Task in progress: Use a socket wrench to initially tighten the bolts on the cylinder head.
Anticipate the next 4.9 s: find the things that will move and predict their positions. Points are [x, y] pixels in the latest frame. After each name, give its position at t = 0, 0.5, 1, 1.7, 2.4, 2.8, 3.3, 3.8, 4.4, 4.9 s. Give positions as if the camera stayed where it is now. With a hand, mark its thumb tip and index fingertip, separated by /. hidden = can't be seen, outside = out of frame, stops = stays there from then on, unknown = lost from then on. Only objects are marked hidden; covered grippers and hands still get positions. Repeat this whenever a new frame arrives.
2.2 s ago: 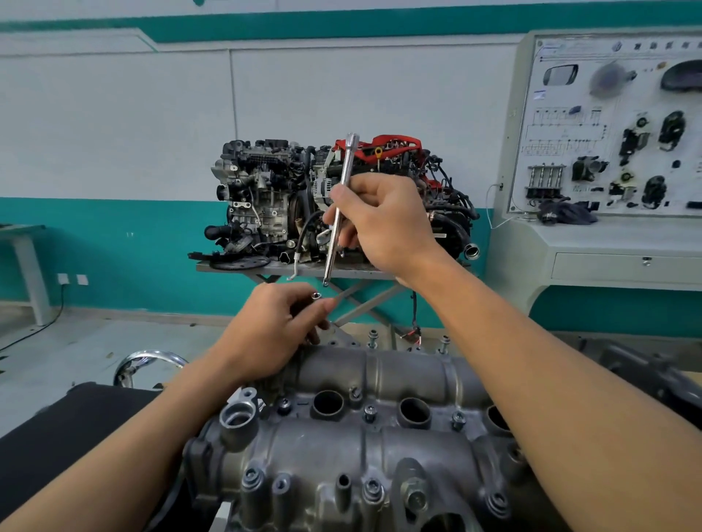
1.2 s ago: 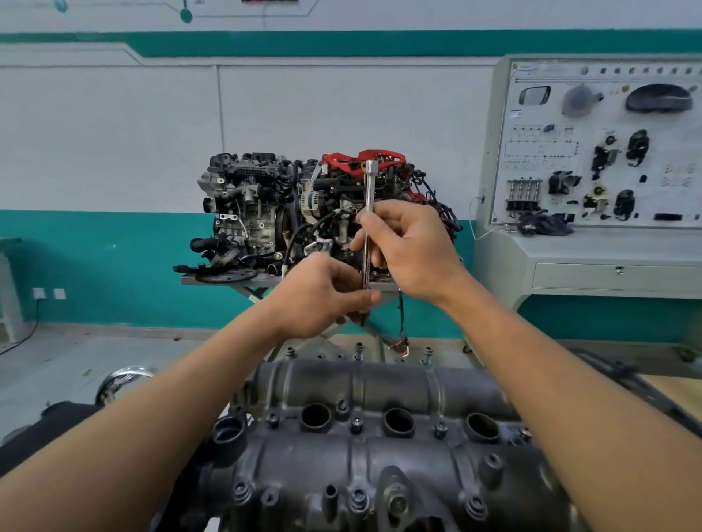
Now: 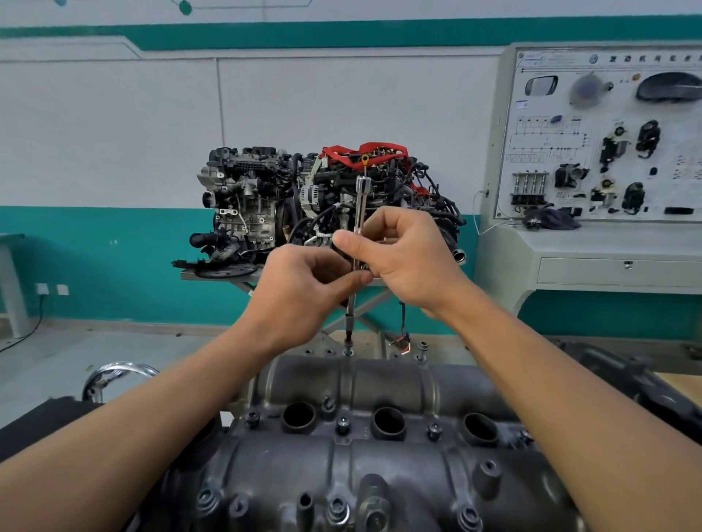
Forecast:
chrome socket extension bar: [356, 248] [351, 248] [353, 250] [351, 253] [345, 255] [352, 256] [347, 257] [354, 257] [353, 259] [415, 199]
small bit socket: [349, 329] [350, 328] [350, 329] [350, 332] [349, 335] [349, 336] [349, 335] [350, 335] [348, 345] [415, 299]
left hand: [368, 271]/[357, 284] [357, 279]/[359, 284] [357, 292]/[364, 289] [359, 293]/[364, 298] [356, 291]/[362, 301] [350, 294]/[362, 297] [349, 291]/[360, 295] [359, 282]/[359, 292] [357, 331]/[355, 333] [423, 281]/[411, 283]
right hand: [339, 237]/[356, 246] [347, 228]/[345, 229] [347, 237]/[342, 250] [345, 238]/[336, 251] [342, 244]/[333, 254] [340, 244]/[338, 260] [341, 247]/[338, 256] [350, 238]/[338, 248] [345, 243]/[341, 261] [410, 171]/[401, 204]

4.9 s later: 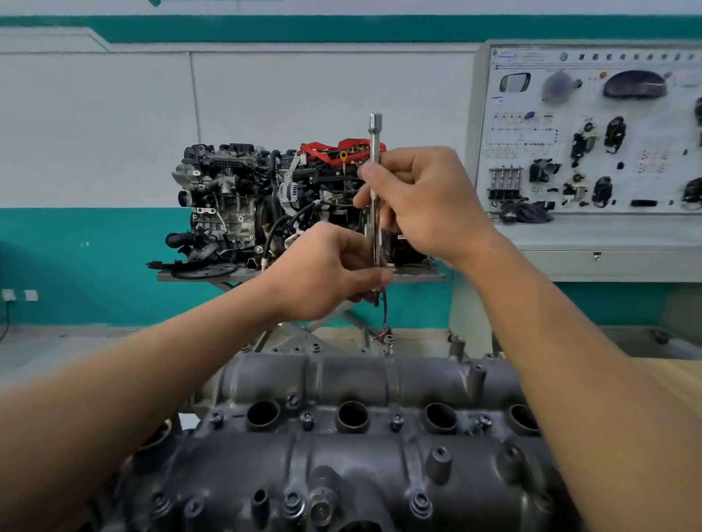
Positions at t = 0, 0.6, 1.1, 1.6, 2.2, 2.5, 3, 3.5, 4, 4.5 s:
chrome socket extension bar: [375, 195] [400, 246] [395, 244] [403, 248] [397, 248] [394, 250] [400, 251] [391, 253] [389, 253] [401, 257]
small bit socket: [377, 294] [390, 333] [391, 324] [392, 327] [391, 328] stops
left hand: [386, 276]/[375, 278] [400, 309]/[393, 311] [400, 287]/[403, 290] [415, 280]/[401, 287] [407, 289]/[401, 293] [399, 295]/[407, 288] [411, 288]/[404, 290] [400, 287]/[400, 288] [410, 289]/[398, 302] [412, 301]/[406, 302]
right hand: [369, 168]/[361, 200] [400, 221]/[390, 236] [390, 230]/[382, 233] [384, 232]/[406, 238] [384, 235]/[387, 244] [385, 240]/[382, 239] [380, 240]/[404, 244] [376, 240]/[397, 241] [383, 248]/[379, 256] [380, 246]/[405, 261]

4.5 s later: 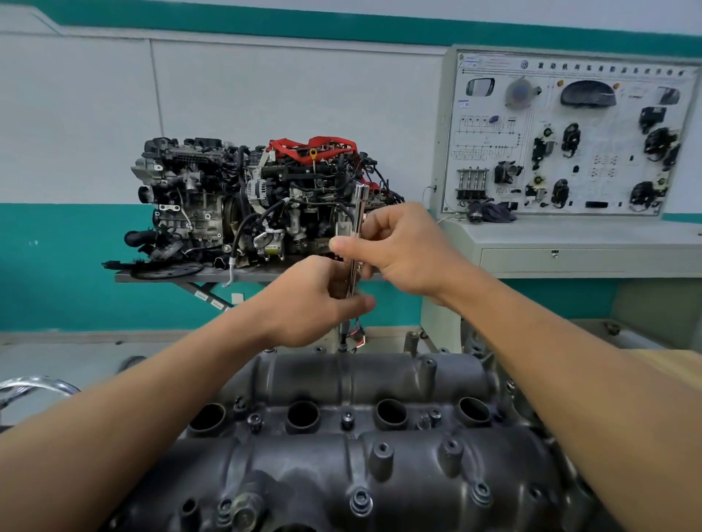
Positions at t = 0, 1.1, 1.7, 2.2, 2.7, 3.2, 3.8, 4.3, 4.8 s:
chrome socket extension bar: [354, 255] [350, 255] [347, 254] [349, 253] [370, 226] [431, 250] [433, 246] [422, 245] [426, 247]
small bit socket: [343, 331] [344, 333] [343, 333] [342, 340] [349, 317] [421, 329] [420, 322] stops
left hand: [367, 298]/[361, 299] [362, 299]/[356, 306] [363, 304]/[351, 312] [353, 325]/[346, 320] [362, 305]/[357, 301] [429, 314]/[422, 312] [436, 286]/[425, 284] [422, 283]/[433, 291] [430, 293]/[432, 302]
right hand: [332, 243]/[357, 258] [329, 248]/[352, 253] [337, 247]/[339, 263] [330, 241]/[354, 264] [350, 211]/[357, 236] [428, 225]/[427, 252] [418, 227]/[439, 244] [413, 229]/[415, 247] [418, 235]/[418, 258]

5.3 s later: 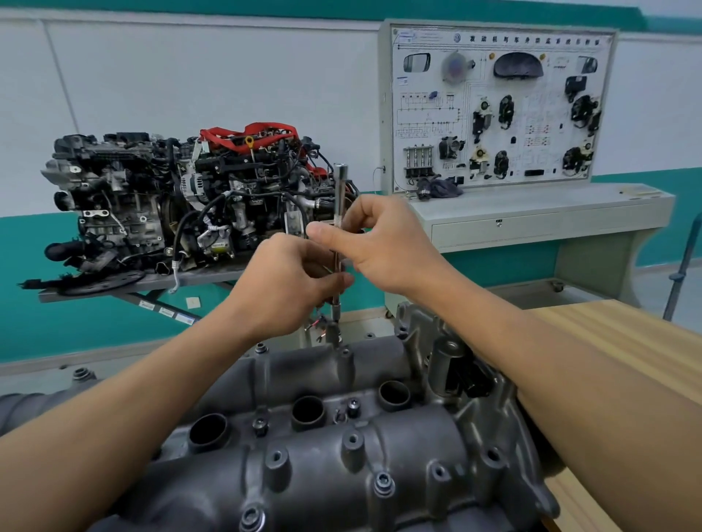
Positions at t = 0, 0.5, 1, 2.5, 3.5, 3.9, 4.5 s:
chrome socket extension bar: [338, 236] [332, 238] [334, 239] [330, 243] [350, 160] [582, 187] outside
small bit socket: [336, 314] [334, 314] [334, 316] [333, 319] [333, 253] hidden hidden
left hand: [346, 278]/[343, 279] [335, 285]/[349, 287] [351, 289]/[346, 288] [344, 287]/[338, 294] [340, 253]/[344, 269] [513, 246]/[510, 277] outside
right hand: [314, 225]/[345, 239] [322, 222]/[320, 228] [319, 237]/[337, 238] [310, 241]/[332, 242] [336, 164]/[330, 186] [574, 165]/[565, 181] outside

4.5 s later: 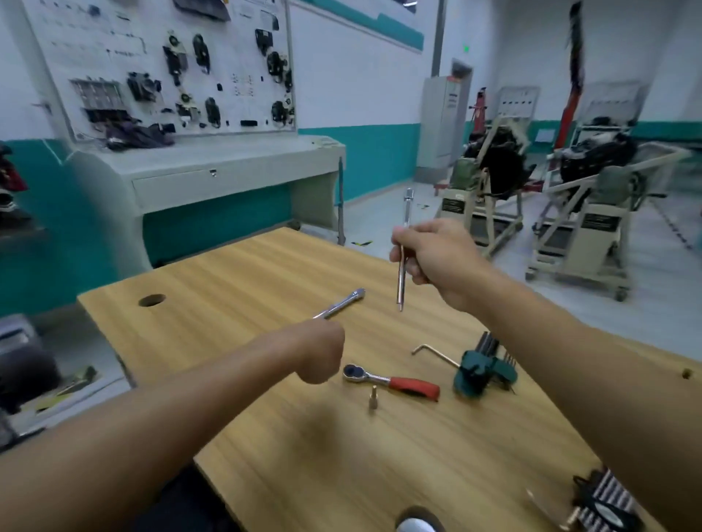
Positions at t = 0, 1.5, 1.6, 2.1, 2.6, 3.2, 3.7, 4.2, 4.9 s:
chrome socket extension bar: [404, 250] [403, 294] [401, 295] [398, 276] outside outside hidden outside outside
small bit socket: hidden hidden [341, 380] [361, 419] [361, 419] [361, 419] [361, 419] [361, 419] hidden
small bit socket: [373, 399] [373, 399] [373, 399] [207, 404] outside hidden hidden outside outside
left hand: [328, 350]/[326, 363] [354, 385]/[356, 378] [358, 389]/[362, 370] [381, 365]/[376, 361] outside unknown
right hand: [395, 233]/[393, 246] [394, 273]/[392, 288] [392, 273]/[389, 289] [390, 255]/[383, 269] outside unknown

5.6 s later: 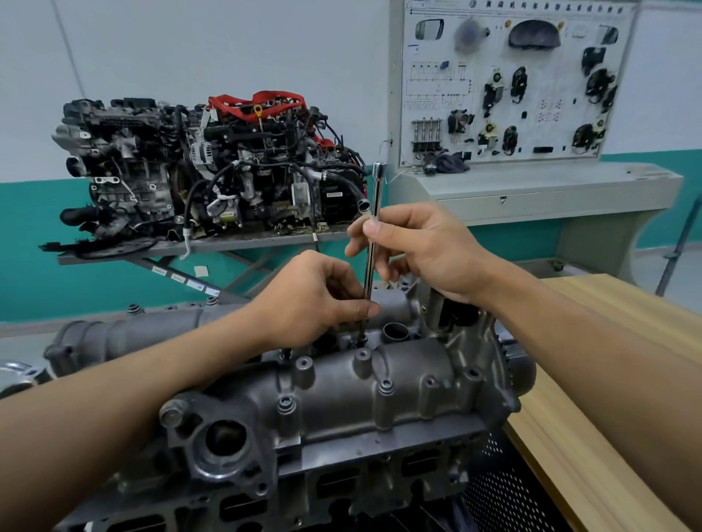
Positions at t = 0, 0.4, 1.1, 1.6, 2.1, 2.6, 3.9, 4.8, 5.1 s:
chrome socket extension bar: [372, 239] [367, 242] [371, 242] [364, 244] [364, 244] [368, 247] [358, 247] stops
left hand: [377, 311]/[356, 311] [373, 312]/[362, 317] [371, 270]/[369, 272] [377, 281]/[389, 280] [378, 286]/[372, 287] [379, 286]/[373, 292] [371, 300]/[365, 299] [374, 316]/[364, 320] [371, 315]/[367, 319]
right hand: [363, 227]/[350, 238] [364, 227]/[357, 235] [352, 209]/[362, 223] [353, 233]/[353, 237] [340, 242]/[373, 245] [339, 230]/[378, 240] [355, 239]/[347, 251] [352, 240]/[364, 252] [358, 229]/[359, 237]

